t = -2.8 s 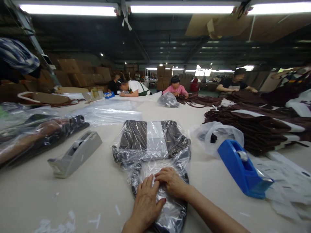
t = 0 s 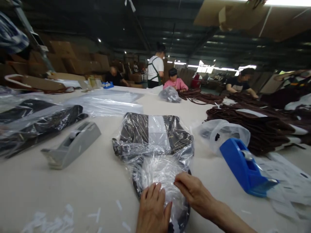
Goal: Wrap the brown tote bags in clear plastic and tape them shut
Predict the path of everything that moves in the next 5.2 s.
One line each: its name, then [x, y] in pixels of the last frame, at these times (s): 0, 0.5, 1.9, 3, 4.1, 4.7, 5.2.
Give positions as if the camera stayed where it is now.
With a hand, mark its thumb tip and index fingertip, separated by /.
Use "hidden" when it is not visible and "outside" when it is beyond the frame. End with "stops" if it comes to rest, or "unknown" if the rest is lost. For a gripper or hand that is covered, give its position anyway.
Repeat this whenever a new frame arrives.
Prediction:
strip of clear tape: [173, 181] [153, 170] hidden hidden hidden hidden hidden
left hand: [169, 201]/[167, 189] [169, 203]/[165, 189] [168, 202]/[168, 192] [162, 199]/[165, 185] [174, 231]/[168, 222] outside/[172, 221] outside/[176, 226]
right hand: [179, 183]/[178, 188] [154, 168]/[156, 175] [153, 172]/[157, 165] [189, 205]/[181, 199] outside/[186, 230] outside/[185, 231] outside

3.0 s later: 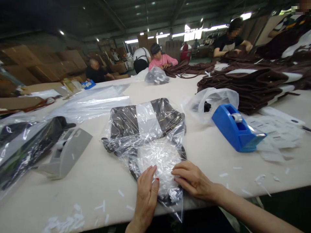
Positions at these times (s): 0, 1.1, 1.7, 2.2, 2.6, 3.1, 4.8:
left hand: [155, 180]/[156, 167] [168, 202]/[162, 197] [170, 206]/[167, 195] [173, 216]/[173, 196] [170, 214]/[170, 193] [164, 213]/[170, 194] unknown
right hand: [178, 179]/[171, 176] [183, 203]/[177, 199] [181, 201]/[176, 201] [177, 203]/[170, 206] [174, 205]/[169, 208] [175, 207]/[166, 201] [258, 125]/[255, 130]

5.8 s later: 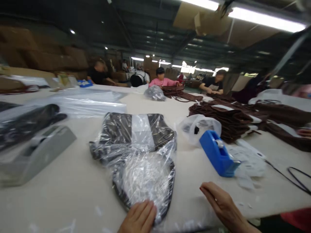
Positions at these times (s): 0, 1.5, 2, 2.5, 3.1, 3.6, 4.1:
brown tote bag in clear plastic: [138, 159] hidden [66, 153] [138, 161] [140, 161] [139, 159] [138, 157]
strip of clear tape: [200, 188] hidden hidden [152, 185] hidden hidden hidden

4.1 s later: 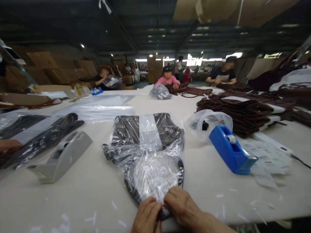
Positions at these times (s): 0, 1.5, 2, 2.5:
strip of clear tape: hidden hidden [255, 167] [216, 187]
right hand: [168, 207]/[168, 210] [245, 146]/[245, 152] [257, 168]/[252, 172] [218, 190]/[218, 196]

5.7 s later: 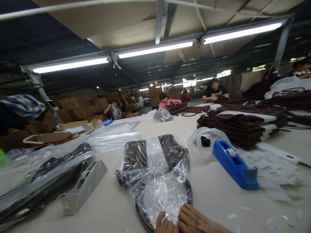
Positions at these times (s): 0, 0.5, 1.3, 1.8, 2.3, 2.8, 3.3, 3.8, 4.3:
brown tote bag in clear plastic: [155, 178] [146, 180] [155, 157] [162, 158] [164, 159] [163, 161] [167, 161] [165, 165] [163, 168]

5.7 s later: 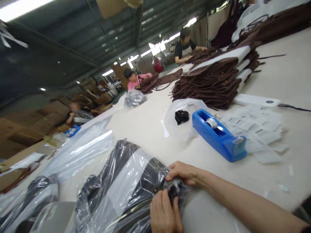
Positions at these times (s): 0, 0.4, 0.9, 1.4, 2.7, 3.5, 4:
brown tote bag in clear plastic: [127, 191] [128, 191] [132, 185] [128, 189] [129, 193] [126, 196] [127, 198]
left hand: [170, 193]/[165, 187] [168, 193]/[165, 186] [163, 186]/[160, 183] [162, 186]/[159, 183] [158, 186]/[156, 182] [161, 187]/[160, 184] [166, 189]/[163, 182]
right hand: [167, 177]/[165, 174] [164, 173]/[166, 173] [175, 170]/[173, 168] [170, 183]/[170, 184] [169, 183]/[167, 183] [168, 186]/[170, 186] [170, 190]/[170, 188]

